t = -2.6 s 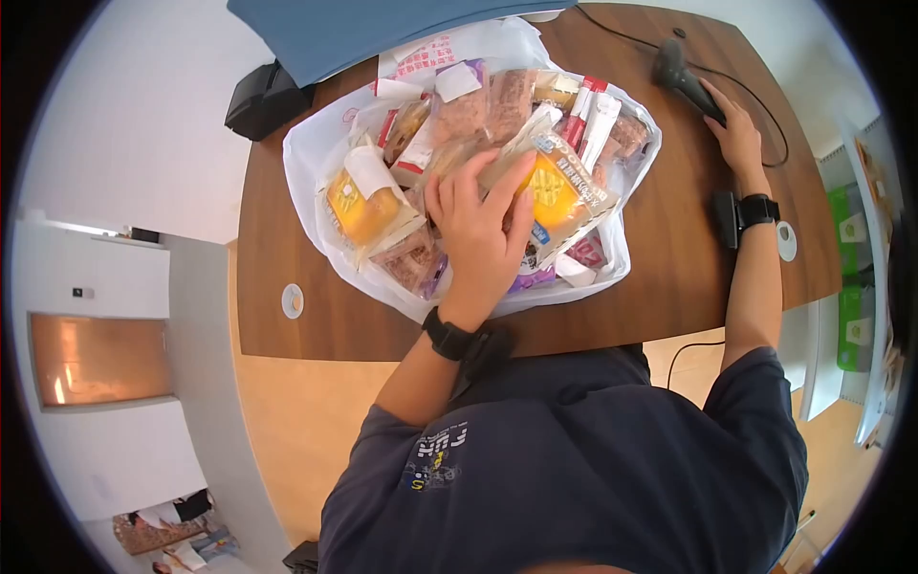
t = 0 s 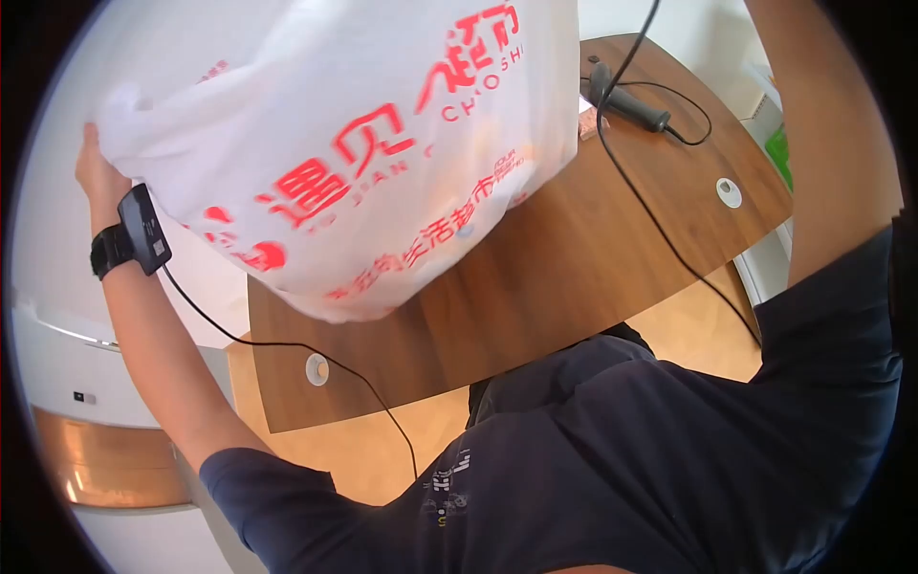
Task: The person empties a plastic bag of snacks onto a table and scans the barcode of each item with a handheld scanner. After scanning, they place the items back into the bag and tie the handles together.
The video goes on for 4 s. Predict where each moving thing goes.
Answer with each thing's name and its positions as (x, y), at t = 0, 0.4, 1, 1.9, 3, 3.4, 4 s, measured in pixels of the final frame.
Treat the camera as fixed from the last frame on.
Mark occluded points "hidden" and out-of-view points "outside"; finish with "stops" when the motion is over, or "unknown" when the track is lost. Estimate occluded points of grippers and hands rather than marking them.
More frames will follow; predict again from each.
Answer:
white plastic bag with red print: hidden (455, 181) (512, 184) (457, 181) (439, 194) (445, 181) (438, 133)

